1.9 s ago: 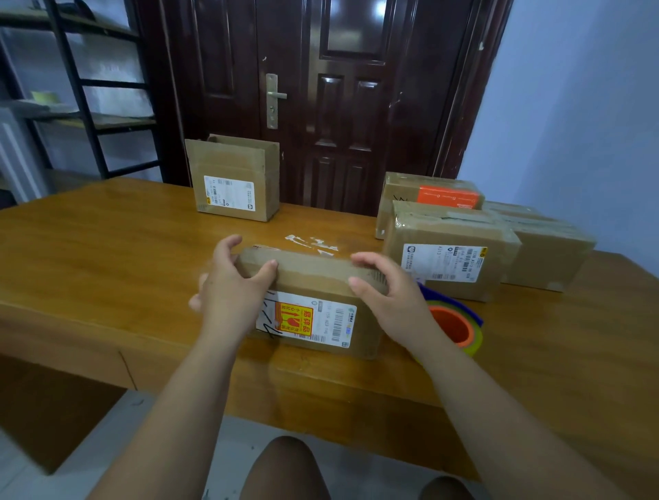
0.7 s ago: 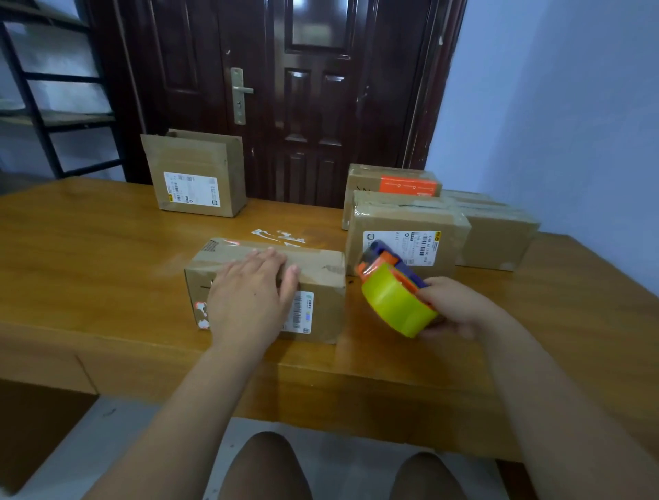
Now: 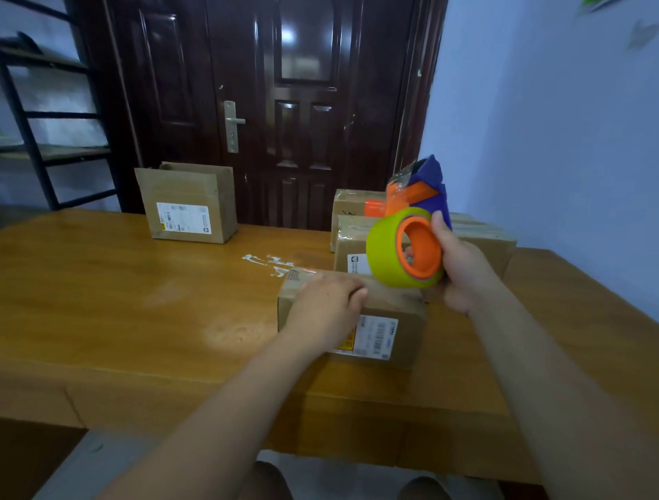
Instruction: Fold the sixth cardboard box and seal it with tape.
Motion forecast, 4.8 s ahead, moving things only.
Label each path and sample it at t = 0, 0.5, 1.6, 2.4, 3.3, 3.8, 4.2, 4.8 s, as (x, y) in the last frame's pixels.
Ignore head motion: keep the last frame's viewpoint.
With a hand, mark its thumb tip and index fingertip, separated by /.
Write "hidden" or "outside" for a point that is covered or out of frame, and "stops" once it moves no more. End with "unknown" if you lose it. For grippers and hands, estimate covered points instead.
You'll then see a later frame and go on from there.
blue and orange tape dispenser with yellowish tape roll: (410, 229) (375, 243) (346, 250) (328, 244) (325, 239) (324, 239) (324, 240) (332, 240)
left hand: (365, 288)/(365, 277) (357, 218)/(352, 219) (286, 250)/(268, 232) (280, 265)/(234, 235) (279, 279)/(263, 269) (282, 277)/(246, 254) (281, 283)/(261, 268) (308, 287)/(287, 281)
right hand: (427, 211)/(408, 234) (373, 227)/(380, 215) (338, 251)/(351, 206) (328, 238)/(340, 206) (337, 237)/(354, 200) (342, 243)/(362, 203) stops

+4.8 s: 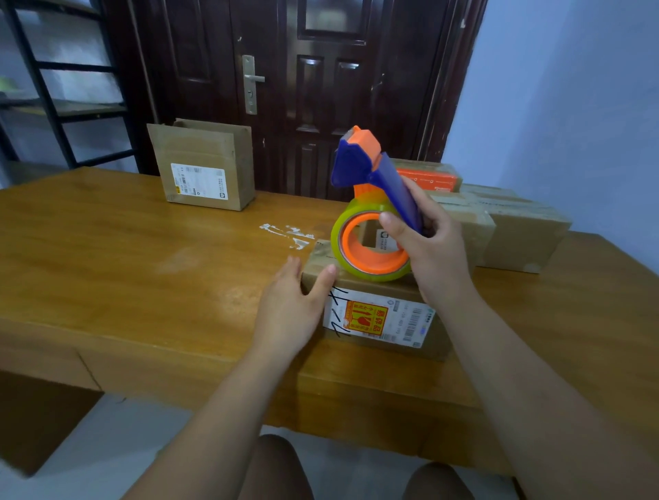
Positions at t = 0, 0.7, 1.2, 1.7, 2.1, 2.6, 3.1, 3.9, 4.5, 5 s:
small cardboard box with yellow and red fragile sticker: (377, 303) (392, 300) (389, 302) (392, 301) (390, 301) (388, 300) (388, 299) (371, 300) (325, 289) (320, 287)
blue and orange tape dispenser with yellowish tape roll: (375, 211) (376, 216) (423, 222) (459, 232) (492, 235) (521, 261) (553, 280) (481, 301) (462, 291) (469, 285)
left hand: (337, 265)/(310, 255) (347, 263)/(337, 236) (349, 262)/(336, 234) (352, 264)/(339, 238) (349, 264)/(337, 241) (348, 264)/(336, 242) (346, 264)/(339, 241) (396, 285)/(347, 244) (383, 286)/(355, 249) (373, 287)/(349, 247)
right hand: (377, 214)/(404, 171) (370, 208)/(364, 166) (428, 218)/(414, 173) (457, 227)/(440, 181) (496, 229)/(489, 186) (523, 263)/(514, 215) (554, 288)/(553, 238) (491, 310)/(483, 263) (447, 300)/(457, 243) (452, 289)/(453, 219)

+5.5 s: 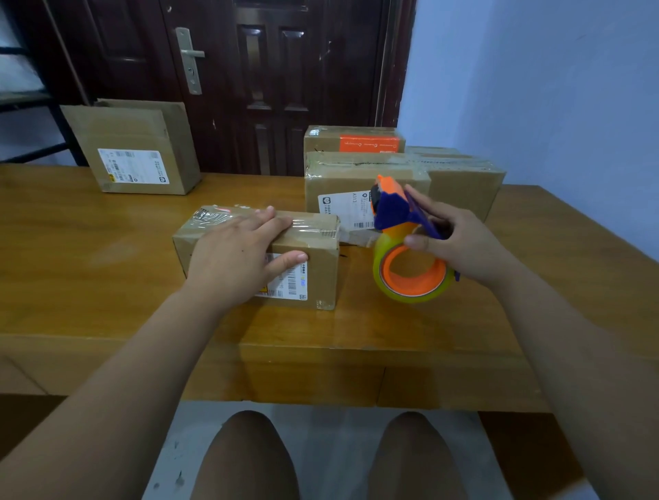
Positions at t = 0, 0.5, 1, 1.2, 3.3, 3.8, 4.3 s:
small cardboard box with yellow and red fragile sticker: (257, 258) (257, 258) (254, 253) (252, 251) (237, 245) (225, 242) (232, 246)
blue and orange tape dispenser with yellowish tape roll: (411, 243) (416, 263) (413, 242) (409, 234) (378, 267) (351, 246) (324, 246)
left hand: (306, 249)/(289, 215) (305, 249)/(288, 211) (357, 277)/(332, 229) (345, 268)/(328, 233) (234, 248)/(255, 202) (248, 209)/(268, 204) (181, 237)/(197, 226)
right hand: (399, 236)/(402, 182) (393, 260)/(384, 206) (368, 237)/(347, 205) (364, 235)/(343, 212) (370, 237)/(342, 249) (349, 220)/(344, 232) (323, 219)/(319, 231)

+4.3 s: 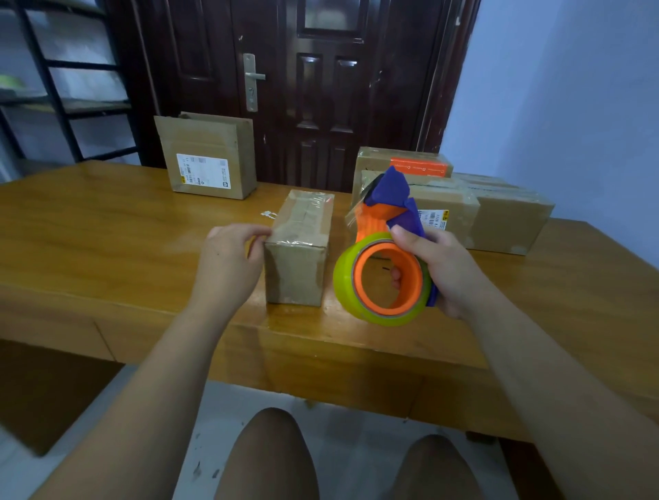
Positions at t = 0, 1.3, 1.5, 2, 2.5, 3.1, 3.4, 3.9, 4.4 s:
blue and orange tape dispenser with yellowish tape roll: (386, 254) (389, 235) (393, 237) (398, 252) (396, 253) (378, 225) (370, 227) (388, 221) (381, 219)
left hand: (256, 234)/(269, 226) (308, 256)/(355, 285) (323, 261)/(359, 287) (361, 274)/(362, 281) (332, 243)/(340, 253) (286, 217)/(290, 238) (270, 223)/(276, 238) (268, 221)/(270, 234) (269, 221)/(272, 240)
right hand: (389, 229)/(381, 240) (384, 209)/(387, 188) (390, 226)/(393, 173) (394, 265)/(389, 191) (389, 287)/(376, 209) (367, 259)/(368, 180) (359, 257)/(360, 180) (377, 242)/(376, 176) (371, 231)/(365, 173)

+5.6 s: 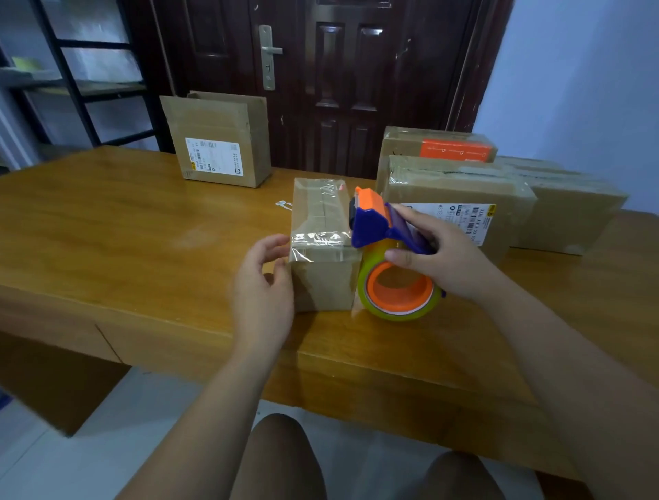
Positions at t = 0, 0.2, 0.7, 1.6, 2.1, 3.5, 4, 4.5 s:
small cardboard box with yellow and red fragile sticker: (323, 244) (320, 242) (317, 239) (327, 244) (333, 245) (354, 251) stops
blue and orange tape dispenser with yellowish tape roll: (396, 258) (391, 256) (393, 252) (451, 258) (436, 278) (478, 308) (480, 309) (477, 290)
left hand: (282, 256)/(287, 230) (273, 286)/(275, 246) (314, 258)/(318, 236) (320, 240)/(322, 219) (322, 267)/(325, 235) (372, 262)/(366, 223) (459, 324)/(440, 297) (442, 291)/(442, 294)
right hand: (385, 253)/(384, 200) (380, 249)/(382, 199) (386, 246)/(387, 195) (440, 244)/(438, 187) (394, 277)/(382, 222) (459, 273)/(466, 296) (459, 272)/(470, 298) (481, 297)/(470, 282)

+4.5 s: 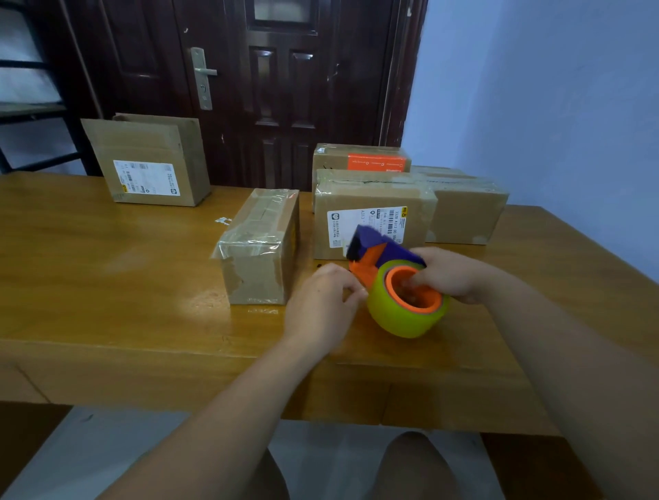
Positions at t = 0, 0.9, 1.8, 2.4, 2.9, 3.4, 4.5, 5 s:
blue and orange tape dispenser with yellowish tape roll: (397, 281) (410, 235) (405, 271) (369, 301) (358, 325) (366, 295) (364, 294) (352, 301)
left hand: (364, 285)/(365, 288) (319, 187)/(314, 191) (330, 259)/(307, 251) (342, 288)/(378, 178) (323, 292)/(367, 211) (311, 213)/(352, 166) (234, 228)/(223, 243) (208, 216)/(216, 248)
right hand: (401, 287)/(391, 275) (412, 259)/(401, 239) (404, 241)/(364, 234) (363, 263)/(305, 245) (359, 296)/(302, 285) (368, 276)/(321, 250) (364, 295)/(362, 273) (353, 266)/(351, 226)

